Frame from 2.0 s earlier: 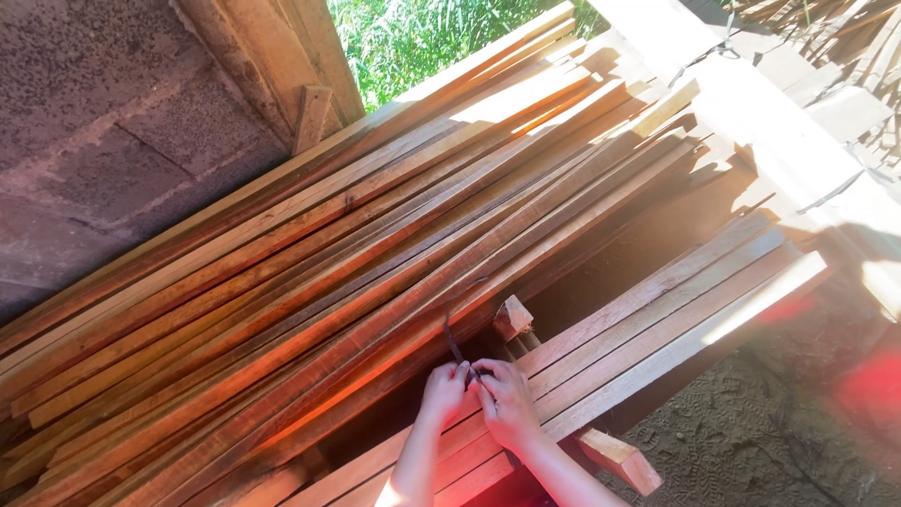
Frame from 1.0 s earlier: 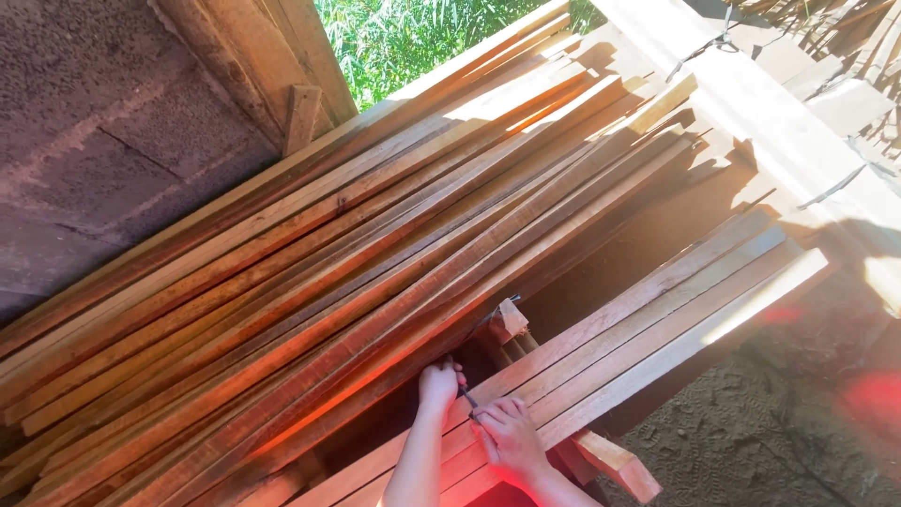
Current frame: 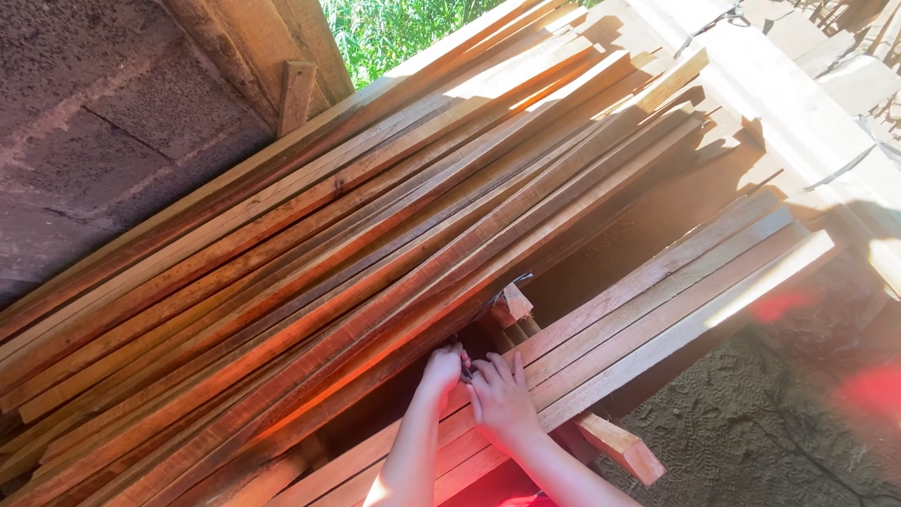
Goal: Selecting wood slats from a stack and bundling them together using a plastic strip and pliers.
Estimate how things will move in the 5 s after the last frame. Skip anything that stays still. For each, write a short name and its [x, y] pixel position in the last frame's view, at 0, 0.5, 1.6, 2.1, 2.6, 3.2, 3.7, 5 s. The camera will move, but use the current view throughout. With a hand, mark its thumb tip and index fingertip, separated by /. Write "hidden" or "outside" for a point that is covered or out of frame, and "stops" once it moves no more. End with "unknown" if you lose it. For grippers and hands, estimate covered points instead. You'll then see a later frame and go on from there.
left hand: [458, 344]/[465, 361] [457, 348]/[464, 363] [472, 377]/[473, 375] [465, 359]/[470, 369] [462, 343]/[469, 359] stops
right hand: [470, 390]/[474, 377] [475, 388]/[477, 377] [477, 406]/[478, 397] [476, 406]/[477, 398] [479, 395]/[480, 382] [477, 382]/[478, 380] [480, 406]/[482, 399] [471, 379]/[478, 391]

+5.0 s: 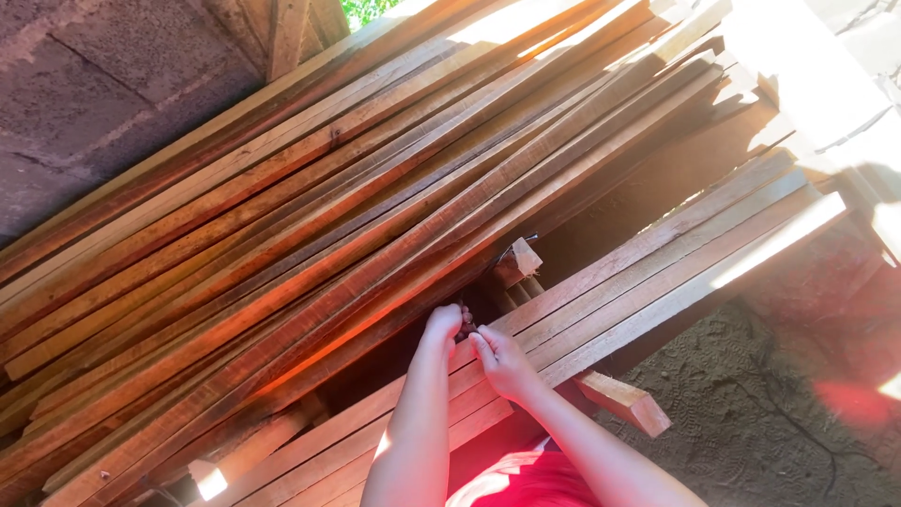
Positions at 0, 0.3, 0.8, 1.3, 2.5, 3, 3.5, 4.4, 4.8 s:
left hand: [459, 306]/[466, 310] [455, 307]/[460, 309] [442, 311]/[454, 320] [460, 330]/[465, 315] [464, 329]/[466, 329] stops
right hand: [472, 339]/[478, 351] [472, 357]/[475, 359] [461, 329]/[467, 329] [466, 333]/[464, 331] [469, 335]/[471, 322] [475, 340]/[470, 318] [474, 340]/[479, 338] [468, 343]/[481, 342] [470, 339]/[486, 345]

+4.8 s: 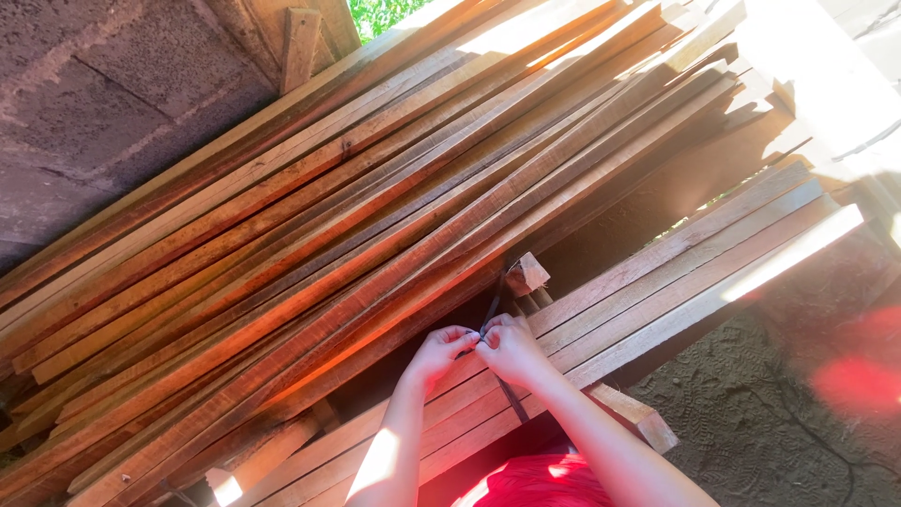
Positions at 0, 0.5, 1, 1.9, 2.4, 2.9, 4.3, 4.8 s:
left hand: [475, 337]/[479, 339] [475, 334]/[480, 337] [472, 322]/[468, 331] [476, 322]/[479, 332] [467, 314]/[473, 315] [464, 312]/[471, 318] [479, 306]/[484, 318] [473, 330]/[477, 328]
right hand: [479, 347]/[495, 353] [480, 346]/[490, 343] [485, 352]/[496, 352] [488, 361]/[489, 358] [489, 346]/[483, 348] [486, 340]/[481, 345] [485, 372]/[482, 377] [481, 340]/[487, 326]

